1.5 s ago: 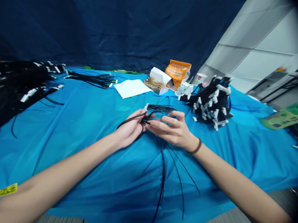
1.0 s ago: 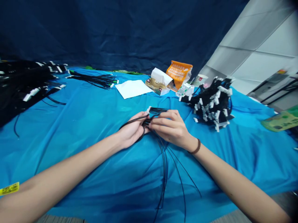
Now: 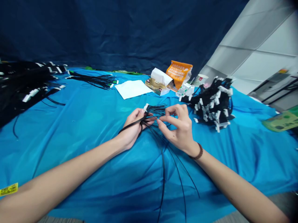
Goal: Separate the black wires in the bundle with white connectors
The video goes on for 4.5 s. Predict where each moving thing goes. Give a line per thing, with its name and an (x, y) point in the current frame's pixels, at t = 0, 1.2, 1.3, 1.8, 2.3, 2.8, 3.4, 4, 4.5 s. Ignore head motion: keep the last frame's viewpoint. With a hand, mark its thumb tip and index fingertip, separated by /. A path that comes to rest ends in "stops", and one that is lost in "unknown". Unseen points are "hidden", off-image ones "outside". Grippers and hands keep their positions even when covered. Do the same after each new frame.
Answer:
black wire bundle with white connector: (149, 117) (151, 119) (151, 119) (148, 115) (146, 111) (150, 114) (151, 114) (147, 114) (148, 116)
left hand: (146, 110)/(148, 114) (151, 114)/(153, 118) (150, 114)/(153, 118) (144, 109)/(146, 112) (141, 107)/(142, 110) (147, 111)/(149, 114) (149, 111)/(151, 114) (142, 110)/(143, 112) (146, 112)/(147, 113)
right hand: (159, 119)/(160, 123) (157, 120)/(157, 120) (157, 120)/(158, 121) (159, 118)/(159, 108) (162, 121)/(158, 124) (155, 125)/(155, 128) (154, 125)/(151, 126) (195, 96)/(191, 87) (160, 120)/(159, 121)

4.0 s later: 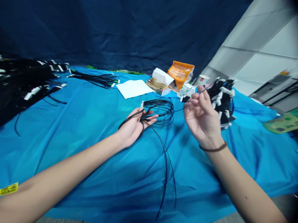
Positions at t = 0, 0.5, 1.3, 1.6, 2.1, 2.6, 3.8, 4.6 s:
left hand: (143, 110)/(145, 112) (147, 111)/(149, 113) (148, 110)/(151, 114) (148, 111)/(152, 114) (147, 110)/(151, 115) (148, 111)/(151, 115) (150, 111)/(151, 114) (144, 111)/(145, 112)
right hand: (198, 97)/(194, 87) (161, 120)/(160, 121) (161, 119)/(160, 119) (162, 118)/(161, 119) (161, 119)/(161, 119) (162, 118)/(161, 119) (159, 123)/(153, 120) (185, 102)/(179, 98)

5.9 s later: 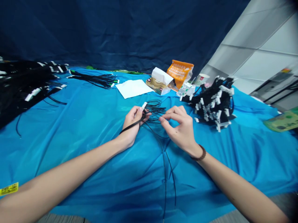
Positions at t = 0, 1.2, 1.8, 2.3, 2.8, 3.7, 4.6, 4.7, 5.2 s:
left hand: (144, 107)/(146, 112) (145, 108)/(146, 113) (150, 112)/(153, 116) (138, 105)/(140, 107) (140, 106)/(142, 109) (142, 107)/(144, 109) (150, 112)/(151, 112) stops
right hand: (161, 118)/(161, 122) (159, 118)/(158, 122) (159, 120)/(158, 120) (161, 122)/(162, 117) (156, 127)/(150, 125) (181, 105)/(174, 103) (161, 118)/(160, 116) stops

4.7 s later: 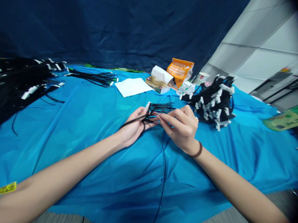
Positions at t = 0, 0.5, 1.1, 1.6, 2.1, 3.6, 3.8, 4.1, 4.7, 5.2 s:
left hand: (149, 110)/(151, 111) (148, 109)/(150, 112) (150, 109)/(150, 113) (152, 110)/(153, 115) (152, 113)/(155, 116) stops
right hand: (160, 117)/(160, 115) (160, 118)/(159, 116) (160, 119)/(157, 117) (159, 120)/(157, 119) (161, 120)/(159, 119) (160, 122)/(161, 119) stops

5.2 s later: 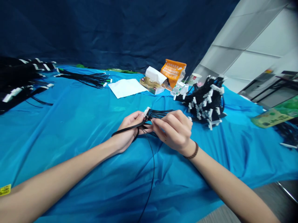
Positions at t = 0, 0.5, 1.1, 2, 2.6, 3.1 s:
black wire bundle with white connector: (148, 120) (148, 120) (143, 116) (143, 115) (147, 116) (149, 117)
left hand: (148, 115)/(149, 119) (149, 115)/(149, 120) (140, 112)/(142, 112) (136, 109)/(137, 111) (142, 113)/(144, 118) (145, 115)/(146, 119)
right hand: (153, 124)/(154, 123) (153, 123)/(153, 123) (152, 123)/(147, 120) (183, 98)/(181, 94) (149, 120)/(148, 123) (149, 120)/(148, 124)

